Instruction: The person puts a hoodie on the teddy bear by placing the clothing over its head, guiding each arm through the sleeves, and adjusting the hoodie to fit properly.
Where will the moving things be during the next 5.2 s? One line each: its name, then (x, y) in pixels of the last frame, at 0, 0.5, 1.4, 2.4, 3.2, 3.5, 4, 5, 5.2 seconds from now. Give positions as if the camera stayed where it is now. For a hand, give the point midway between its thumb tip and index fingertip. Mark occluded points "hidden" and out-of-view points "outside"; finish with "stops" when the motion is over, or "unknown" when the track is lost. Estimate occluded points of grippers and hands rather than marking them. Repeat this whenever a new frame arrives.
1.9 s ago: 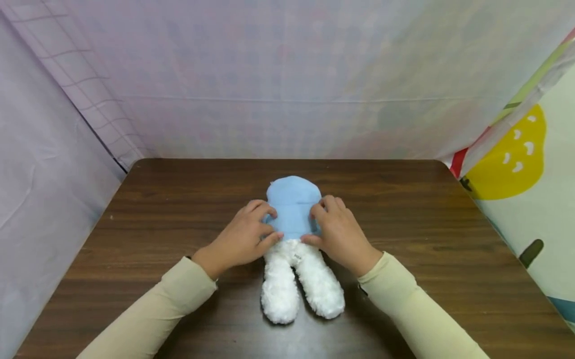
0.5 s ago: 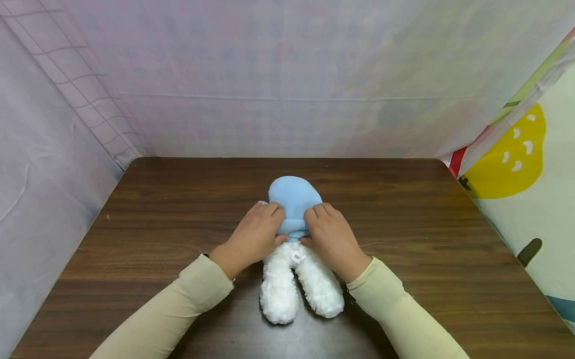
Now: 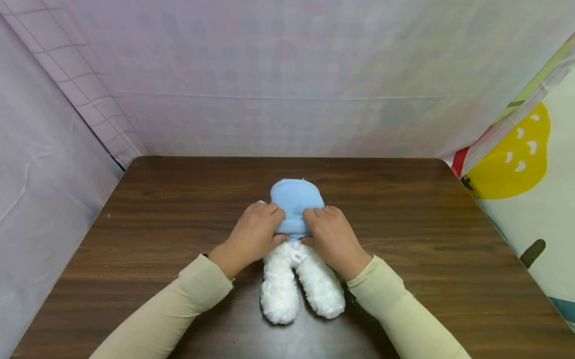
white teddy bear: (295, 249) (294, 249) (294, 248) (292, 244) (292, 243) (294, 244) (293, 254) (299, 251) (306, 244)
left hand: (292, 232) (291, 234) (296, 228) (283, 227) (278, 230) (276, 232) (275, 241) (292, 225) (290, 219)
right hand: (313, 234) (313, 236) (315, 230) (313, 228) (323, 234) (325, 234) (327, 232) (321, 217) (326, 213)

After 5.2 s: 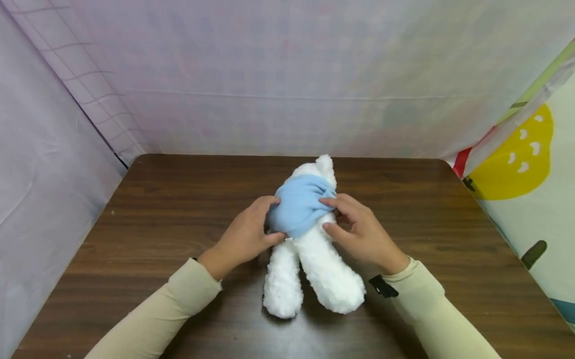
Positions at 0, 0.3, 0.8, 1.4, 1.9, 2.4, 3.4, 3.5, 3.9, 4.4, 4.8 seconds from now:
white teddy bear: (307, 242) (308, 242) (305, 240) (301, 244) (297, 249) (296, 239) (296, 222) (297, 222) (297, 224) (298, 235) hidden
light blue hoodie: (301, 204) (303, 201) (303, 205) (301, 212) (295, 219) (294, 209) (293, 193) (293, 193) (294, 196) (296, 207) hidden
left hand: (292, 218) (296, 231) (281, 220) (286, 234) (280, 246) (287, 238) (292, 218) (293, 218) (294, 218) (291, 226) unknown
right hand: (328, 212) (319, 219) (338, 222) (338, 229) (326, 239) (317, 227) (317, 211) (317, 210) (318, 214) (320, 223) unknown

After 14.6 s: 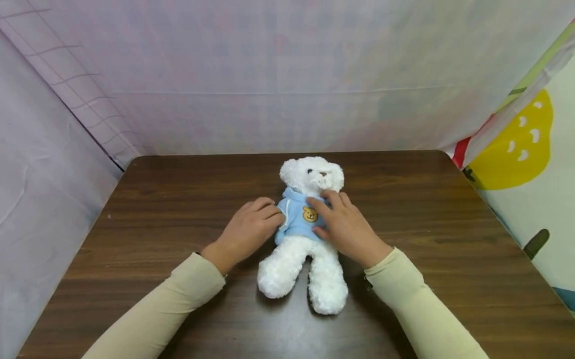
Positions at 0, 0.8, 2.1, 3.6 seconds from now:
left hand: (290, 221) (290, 220) (275, 210) unknown

